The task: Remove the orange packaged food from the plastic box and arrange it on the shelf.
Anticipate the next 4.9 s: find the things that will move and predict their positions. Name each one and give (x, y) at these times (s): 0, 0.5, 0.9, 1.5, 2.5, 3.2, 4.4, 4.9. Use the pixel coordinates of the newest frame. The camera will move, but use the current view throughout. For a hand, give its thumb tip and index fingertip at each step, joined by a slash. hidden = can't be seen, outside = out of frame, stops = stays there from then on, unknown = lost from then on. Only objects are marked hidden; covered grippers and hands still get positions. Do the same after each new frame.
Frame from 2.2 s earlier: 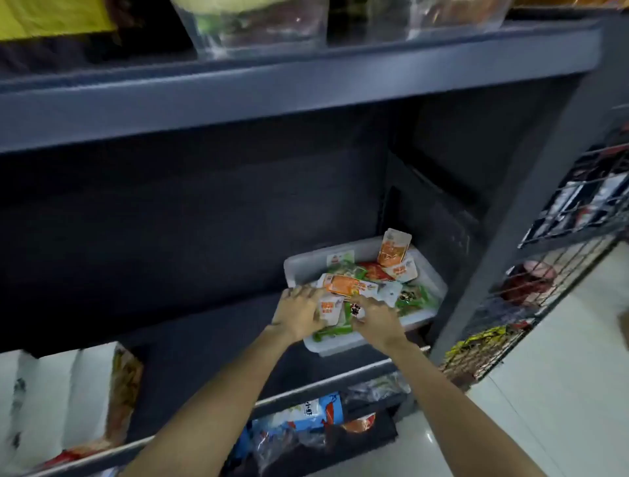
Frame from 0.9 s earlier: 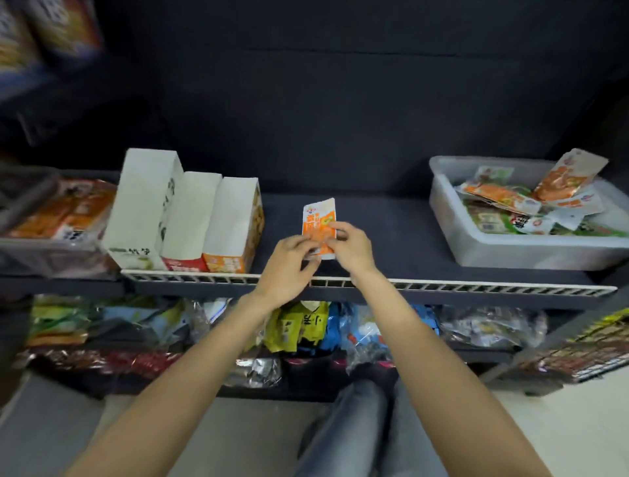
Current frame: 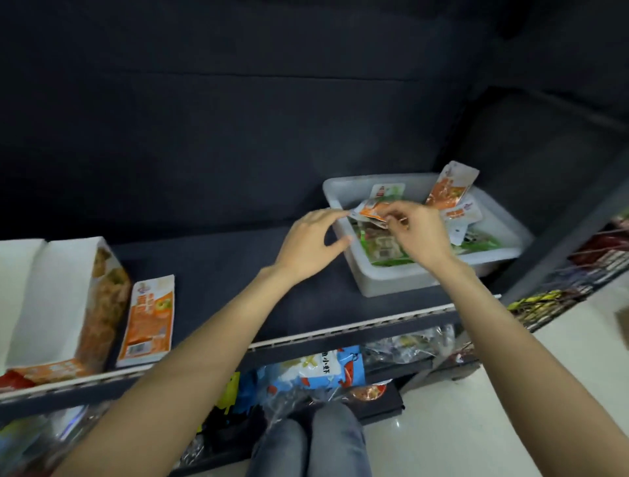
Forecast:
orange snack packet: (374, 212) (369, 237) (389, 210) (162, 300) (151, 315) stops
green panda snack packet: hidden (391, 213) (391, 213) (391, 213) (376, 216) (391, 189) (365, 296) (365, 296)
left hand: (349, 234)/(348, 210) (361, 243)/(351, 213) (349, 228)/(338, 205) (158, 320)/(163, 309) (366, 237)/(351, 204) (364, 213)/(355, 179) (333, 246)/(336, 228) (364, 252)/(356, 221)
right hand: (390, 218)/(379, 213) (384, 250)/(380, 235) (415, 203)/(406, 205) (181, 293)/(175, 287) (373, 233)/(375, 201) (414, 158)/(400, 173) (396, 246)/(381, 240) (426, 243)/(409, 218)

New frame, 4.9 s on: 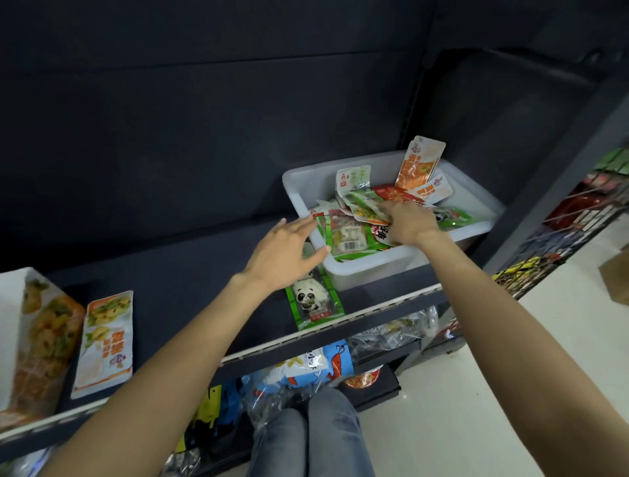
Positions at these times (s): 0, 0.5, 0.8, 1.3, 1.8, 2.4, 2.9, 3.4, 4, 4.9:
green panda snack packet: (366, 207) (305, 215) (247, 244) (286, 268) (289, 292) (289, 292) (289, 292) (289, 292) hidden hidden
green panda snack packet: (348, 236) (348, 236) (348, 236) (348, 236) (348, 236) (348, 236) (348, 236) (311, 232) (284, 271) (288, 284)
orange snack packet: hidden hidden hidden hidden hidden hidden hidden hidden (353, 210) (374, 185)
left hand: (328, 247)/(318, 213) (300, 219)/(294, 184) (241, 254)/(233, 247) (272, 289)/(268, 278) (325, 245)/(307, 212) (329, 246)/(309, 213) (330, 244)/(310, 213) (279, 239)/(276, 218) (276, 271)/(266, 249) (360, 195)/(367, 169)
right hand: (397, 226)/(378, 202) (327, 184)/(315, 184) (297, 226)/(281, 202) (288, 304)/(281, 283) (352, 230)/(355, 210) (380, 211)/(376, 209) (381, 240)/(374, 213) (336, 232)/(330, 198) (295, 293)/(280, 278) (371, 198)/(383, 179)

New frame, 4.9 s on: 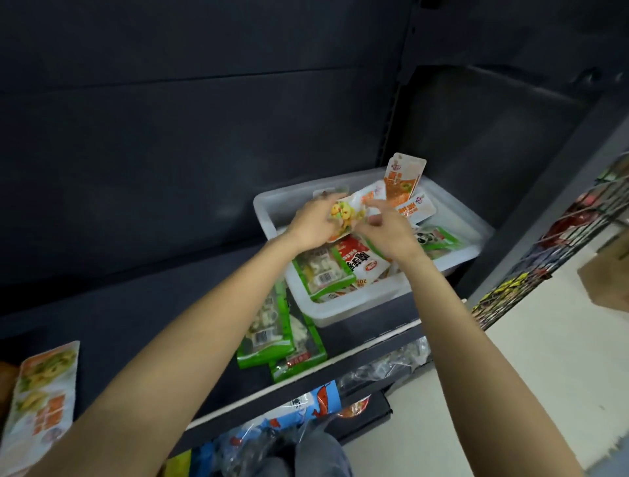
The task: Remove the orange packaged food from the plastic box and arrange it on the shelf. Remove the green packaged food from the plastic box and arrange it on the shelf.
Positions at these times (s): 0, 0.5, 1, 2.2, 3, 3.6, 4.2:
orange snack packet: (354, 209) (183, 310) (37, 398) (37, 406) stops
green panda snack packet: (322, 269) (322, 269) (322, 269) (320, 257) (248, 286) (281, 314) (281, 314)
red snack packet: (358, 259) (358, 259) (358, 259) (358, 259) (358, 259) (358, 259) (356, 231)
left hand: (339, 219)/(345, 190) (175, 357)/(168, 311) (36, 437)/(34, 399) (299, 243)/(300, 226) (248, 322)/(244, 289) (291, 267)/(298, 241) (346, 234)/(349, 219)
right hand: (351, 223)/(363, 201) (188, 322)/(205, 285) (64, 387)/(68, 374) (313, 268)/(333, 253) (251, 317)/(260, 298) (321, 254)/(312, 246) (361, 231)/(364, 220)

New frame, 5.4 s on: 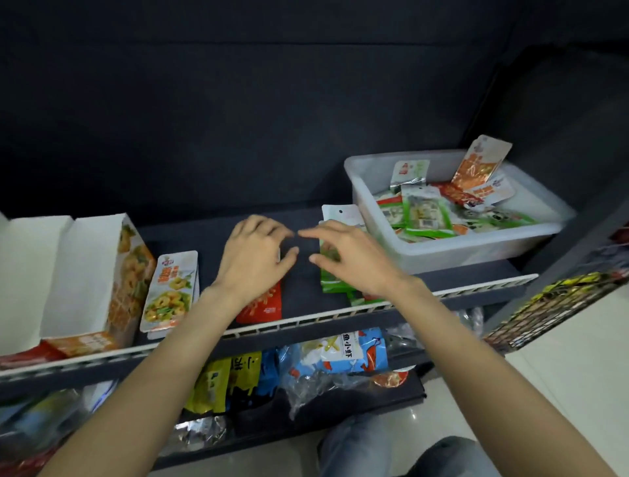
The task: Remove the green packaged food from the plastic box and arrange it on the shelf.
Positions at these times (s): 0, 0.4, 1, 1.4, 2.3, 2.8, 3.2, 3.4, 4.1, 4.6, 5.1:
green panda snack packet: (426, 210) (428, 208) (437, 167) (328, 205) (328, 282) (328, 282) (328, 282) (328, 282) (328, 282) (328, 282) hidden
green panda snack packet: hidden hidden hidden (405, 215) (405, 215) (391, 213) (414, 174) (399, 201) (387, 201) (398, 174) (329, 259)
orange snack packet: hidden hidden hidden hidden hidden hidden (434, 208) (426, 221) stops
left hand: (295, 246)/(289, 235) (416, 194)/(418, 180) (443, 153)/(440, 160) (316, 212)/(318, 193) (351, 226)/(355, 209) (390, 212)/(376, 186) (390, 214)/(376, 188) (389, 213)/(375, 187) (386, 208)/(372, 187) (373, 186)/(364, 164) (334, 259)/(311, 230)
right hand: (310, 255)/(298, 231) (427, 212)/(434, 199) (433, 175)/(451, 143) (346, 259)/(326, 231) (424, 217)/(411, 206) (394, 230)/(393, 196) (426, 185)/(427, 168) (420, 185)/(422, 187) (417, 193)/(404, 193) (408, 150)/(414, 147) (341, 260)/(343, 244)

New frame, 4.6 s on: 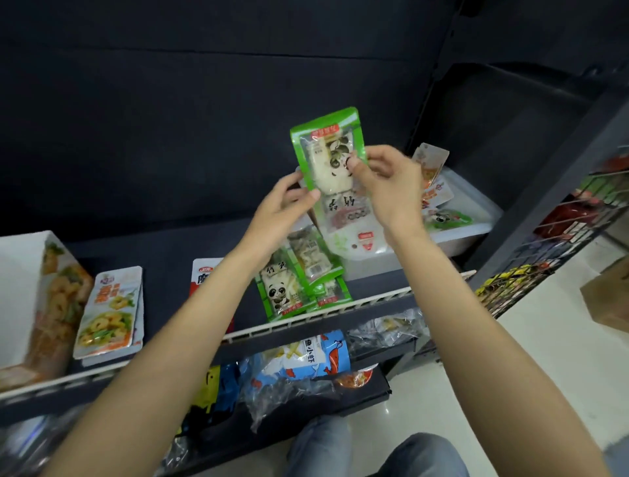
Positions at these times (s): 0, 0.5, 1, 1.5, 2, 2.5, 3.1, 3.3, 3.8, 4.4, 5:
green panda snack packet: (339, 182) (284, 266) (292, 274) (291, 284) stops
orange snack packet: (372, 226) (372, 226) (371, 224) (370, 223) (280, 219) (115, 288) (113, 281) stops
green panda snack packet: hidden hidden hidden hidden (377, 229) (377, 229) (377, 229) (377, 229) (378, 230) (368, 187) (270, 225)
left hand: (318, 193)/(310, 172) (289, 266)/(266, 238) (292, 260)/(283, 237) (353, 230)/(339, 198) (272, 243)/(261, 212) (124, 307)/(122, 288) (279, 228)/(288, 219) (354, 210)/(363, 198) (382, 246)/(371, 210) (362, 182)/(363, 159) (280, 271)/(258, 240)
right hand: (349, 158)/(353, 156) (296, 266)/(299, 250) (360, 235)/(341, 230) (371, 236)/(376, 204) (277, 223)/(282, 212) (140, 287)/(139, 277) (310, 221)/(302, 216) (392, 214)/(382, 209) (389, 232)/(386, 213) (374, 197)/(374, 185) (292, 246)/(286, 226)

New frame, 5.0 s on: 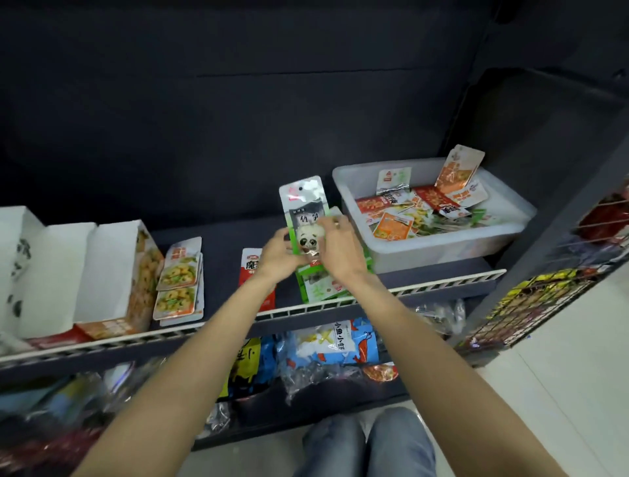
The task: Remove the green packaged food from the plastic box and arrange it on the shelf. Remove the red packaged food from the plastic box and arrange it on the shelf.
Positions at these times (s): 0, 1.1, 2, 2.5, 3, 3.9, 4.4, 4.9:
green panda snack packet: (308, 220) (333, 250) stops
orange snack packet: (393, 226) (388, 230) (260, 240) (175, 274) stops
red snack packet: (438, 201) (438, 201) (438, 201) (438, 201) (438, 201) (422, 197) (398, 188) (261, 271)
left hand: (315, 260)/(297, 233) (371, 219)/(365, 204) (247, 257)/(241, 238) (187, 307)/(183, 289) (281, 234)/(288, 225) (413, 202)/(416, 176) (374, 199)/(379, 195) (265, 287)/(256, 269)
right hand: (326, 239)/(321, 221) (389, 224)/(373, 213) (269, 267)/(274, 242) (196, 294)/(187, 295) (309, 243)/(299, 238) (430, 211)/(423, 197) (426, 175)/(429, 161) (266, 283)/(268, 264)

